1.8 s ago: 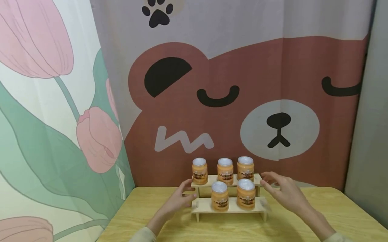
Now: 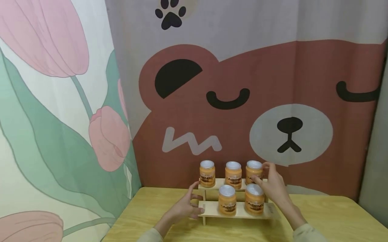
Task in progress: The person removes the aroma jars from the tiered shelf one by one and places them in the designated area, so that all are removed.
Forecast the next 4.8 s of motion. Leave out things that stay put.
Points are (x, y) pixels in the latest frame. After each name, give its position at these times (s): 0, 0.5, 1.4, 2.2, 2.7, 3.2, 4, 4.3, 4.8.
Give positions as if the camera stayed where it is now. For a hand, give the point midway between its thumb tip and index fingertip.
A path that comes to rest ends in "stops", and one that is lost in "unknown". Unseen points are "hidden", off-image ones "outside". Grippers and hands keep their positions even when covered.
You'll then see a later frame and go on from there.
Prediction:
orange aroma jar with silver lid: (254, 173) (254, 173) (255, 172) (261, 170) (270, 170) (276, 171) (291, 173) (297, 175) (306, 180)
right hand: (259, 171) (255, 171) (257, 168) (262, 167) (273, 166) (279, 167) (294, 170) (299, 172) (309, 176)

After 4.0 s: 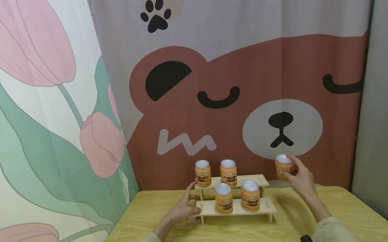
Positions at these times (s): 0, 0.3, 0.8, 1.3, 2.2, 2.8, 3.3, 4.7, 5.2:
orange aroma jar with silver lid: (284, 167) (290, 169) (299, 173) (316, 182) (331, 190) (333, 193) stops
right hand: (287, 164) (292, 165) (301, 170) (319, 177) (335, 184) (337, 188) (341, 185) (304, 171) (292, 170)

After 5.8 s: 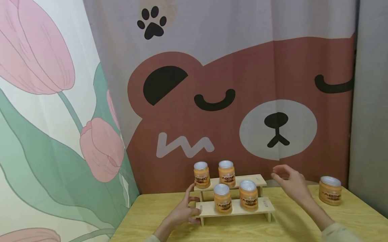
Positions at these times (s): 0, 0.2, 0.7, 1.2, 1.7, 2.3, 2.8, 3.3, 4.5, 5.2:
orange aroma jar with silver lid: (227, 173) (227, 173) (227, 173) (227, 173) (227, 173) (226, 173) (226, 173) (226, 173) (237, 168) (254, 167)
right hand: (274, 172) (269, 174) (254, 180) (243, 182) (237, 173) (225, 171) (224, 171) (225, 171) (235, 165) (251, 163)

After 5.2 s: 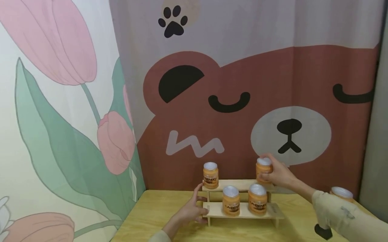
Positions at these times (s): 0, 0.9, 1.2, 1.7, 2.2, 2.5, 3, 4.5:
orange aroma jar with silver lid: (264, 171) (286, 176) (293, 179) (302, 186) (307, 194) (309, 196) (313, 199) (317, 200)
right hand: (262, 167) (284, 173) (291, 175) (301, 181) (306, 190) (308, 192) (312, 194) (317, 195)

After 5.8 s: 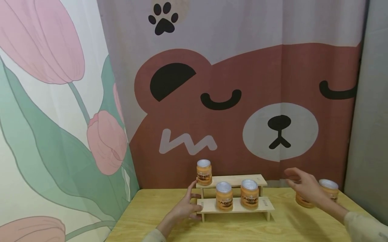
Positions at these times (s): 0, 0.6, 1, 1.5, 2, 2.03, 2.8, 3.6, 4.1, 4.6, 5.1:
right hand: (287, 177) (269, 175) (257, 174) (241, 173) (229, 173) (228, 173) (214, 167) (207, 167) (202, 167) stops

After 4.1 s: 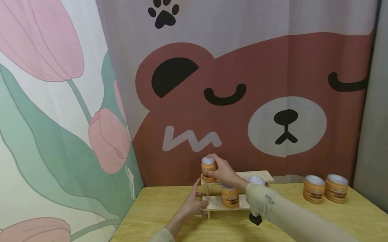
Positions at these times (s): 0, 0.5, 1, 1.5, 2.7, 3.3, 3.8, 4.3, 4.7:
orange aroma jar with silver lid: (209, 170) (209, 170) (209, 169) (217, 162) (267, 159) (283, 164) (292, 178) (292, 188) (292, 189)
right hand: (207, 165) (207, 165) (208, 163) (215, 158) (266, 155) (282, 159) (290, 174) (292, 184) (292, 186)

